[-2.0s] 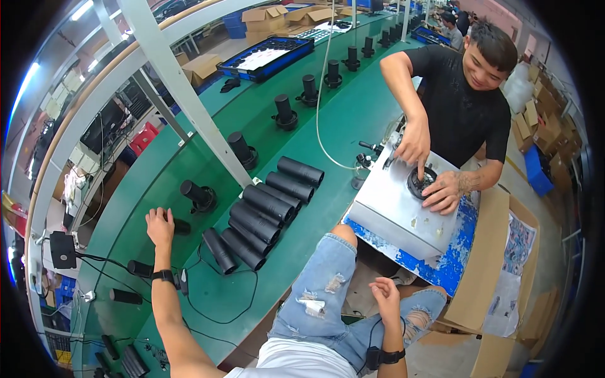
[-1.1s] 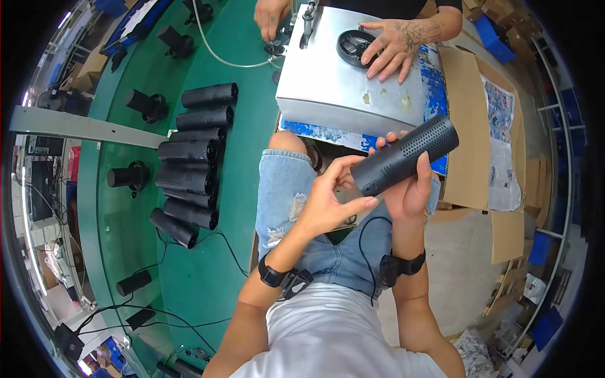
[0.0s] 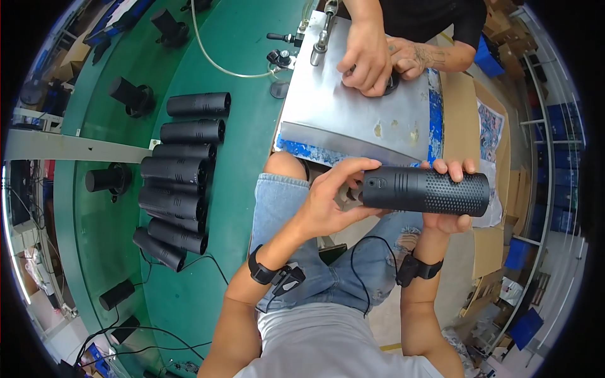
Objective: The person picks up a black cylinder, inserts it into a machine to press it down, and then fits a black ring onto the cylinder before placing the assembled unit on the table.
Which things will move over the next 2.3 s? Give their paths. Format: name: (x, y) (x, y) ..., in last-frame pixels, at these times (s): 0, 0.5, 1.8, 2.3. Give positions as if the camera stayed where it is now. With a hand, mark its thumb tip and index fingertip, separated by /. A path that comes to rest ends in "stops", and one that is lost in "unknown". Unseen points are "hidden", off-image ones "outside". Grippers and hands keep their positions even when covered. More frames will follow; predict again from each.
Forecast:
black perforated cylinder: (425, 191) (416, 61) (393, 61) (493, 33)
black plastic ring: (383, 80) (383, 80) (383, 80) (449, 21)
left hand: (374, 211)/(373, 159) (352, 181)/(356, 166) (282, 36)/(271, 38) (265, 27)/(252, 12)
right hand: (461, 231)/(469, 170) (421, 59)/(429, 36) (383, 51)/(386, 45) (507, 17)/(484, 9)

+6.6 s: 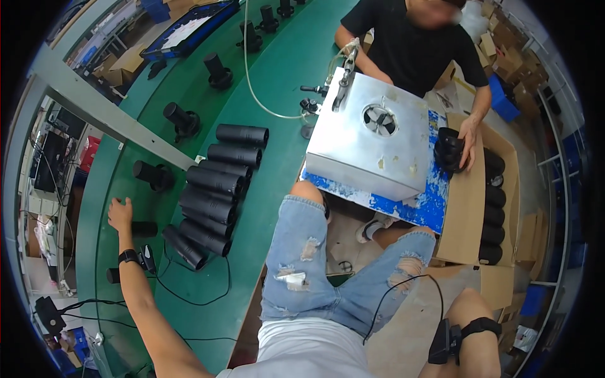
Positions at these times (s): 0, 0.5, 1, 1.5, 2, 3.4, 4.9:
black perforated cylinder: (144, 229) (144, 223) (152, 204) (333, 226) (344, 248) (392, 221) (415, 227)
left hand: (127, 199)/(116, 203) (132, 209)/(122, 210) (128, 197)/(127, 196) (331, 199)/(332, 187) (339, 194)/(352, 193) (382, 255)/(379, 219) (377, 248)/(377, 203)

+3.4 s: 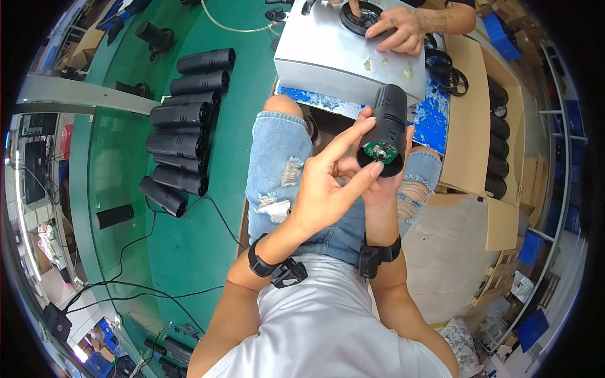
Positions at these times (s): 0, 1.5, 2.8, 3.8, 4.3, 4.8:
black perforated cylinder: (386, 130) (416, 138) (380, 8) (386, 11) (326, 88) (124, 207)
black plastic ring: (362, 18) (362, 18) (362, 18) (362, 18) (194, 127) (132, 206)
left hand: (376, 170)/(368, 124) (369, 161)/(364, 104) (330, 111)/(340, 110) outside/(274, 5) (309, 122)/(271, 55) (113, 202)/(109, 216)
right hand: (412, 129)/(369, 109) (433, 153)/(427, 105) (362, 0)/outside outside (264, 123)/(259, 32) (294, 147)/(286, 130)

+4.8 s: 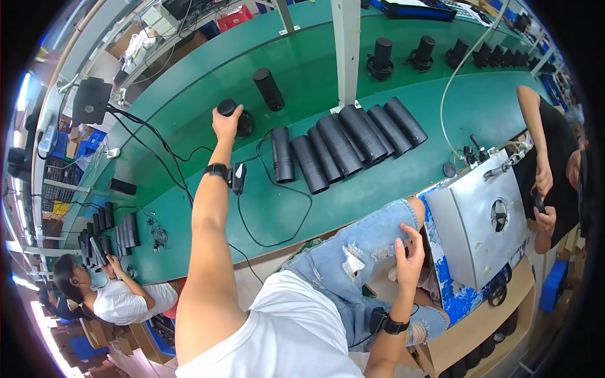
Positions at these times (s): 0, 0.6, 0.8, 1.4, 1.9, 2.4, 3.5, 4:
black perforated cylinder: (268, 90) (275, 89) (291, 86) (412, 273) (470, 301) (469, 312) (519, 214) (523, 209)
left hand: (240, 105)/(222, 106) (273, 85)/(262, 63) (289, 89)/(276, 69) (414, 270)/(441, 241) (431, 301)/(454, 269) (461, 265)/(441, 294) (434, 233)/(434, 243) (466, 193)/(468, 199)
right hand: (399, 243)/(405, 229) (396, 250)/(402, 240) (397, 252)/(403, 244) (427, 270)/(417, 249) (477, 322)/(488, 286) (451, 356)/(494, 322) (517, 207)/(524, 216) (521, 203)/(530, 211)

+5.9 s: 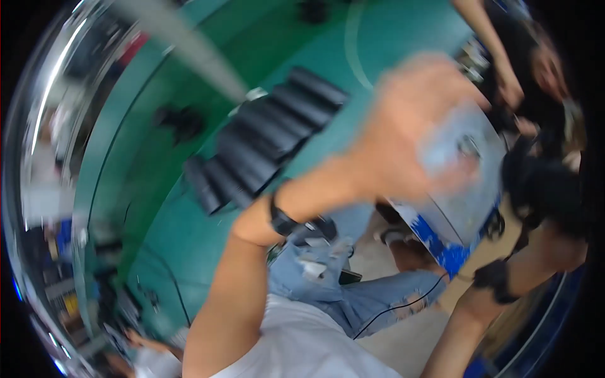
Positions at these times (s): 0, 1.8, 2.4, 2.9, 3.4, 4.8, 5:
black perforated cylinder: (558, 194) (149, 125) stops
black perforated cylinder: (203, 184) (292, 197) (416, 263) (400, 249) (440, 269) (494, 154) (495, 157)
black plastic ring: (525, 175) (164, 129) stops
left hand: (463, 162)/(473, 98) (255, 179)/(297, 175) (391, 260)/(401, 243) (381, 235)/(388, 229) (404, 270)/(433, 240) (434, 142)/(441, 141) (447, 81)/(449, 81)
right hand: (581, 203)/(564, 145) (414, 233)/(410, 204) (443, 292)/(453, 250) (416, 272)/(430, 241) (448, 311)/(477, 277) (489, 146)/(501, 140) (489, 143)/(502, 144)

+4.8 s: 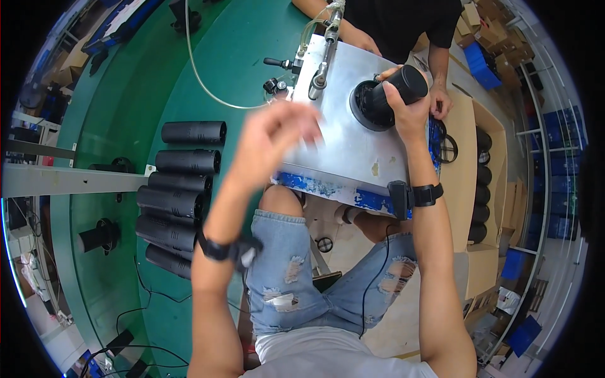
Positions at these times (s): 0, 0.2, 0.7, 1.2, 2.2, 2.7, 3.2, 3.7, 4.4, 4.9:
black perforated cylinder: (397, 92) (399, 94) (395, 86) (397, 91) (106, 260) (109, 252) (105, 239) stops
black perforated cylinder: (170, 262) (170, 262) (170, 262) (170, 262) (170, 262) (170, 262) (172, 262) (304, 287) (383, 248) (403, 240)
black plastic ring: (371, 105) (371, 105) (371, 105) (371, 105) (129, 255) (125, 244) (120, 233) stops
left hand: (312, 128)/(321, 121) (300, 53)/(304, 50) (286, 53)/(277, 52) (286, 57)/(275, 64) (116, 258)/(105, 259) (112, 245)/(101, 259) (179, 247)/(158, 257) (290, 284)/(299, 256) (343, 282)/(326, 232) (362, 260)/(363, 219)
right hand: (387, 86)/(398, 72) (385, 83)/(401, 75) (383, 83)/(388, 73) (381, 86)/(389, 78) (306, 246)/(302, 218) (319, 230)/(317, 223) (317, 223)/(316, 215) (337, 255)/(291, 232) (433, 268)/(428, 215) (443, 268)/(446, 217)

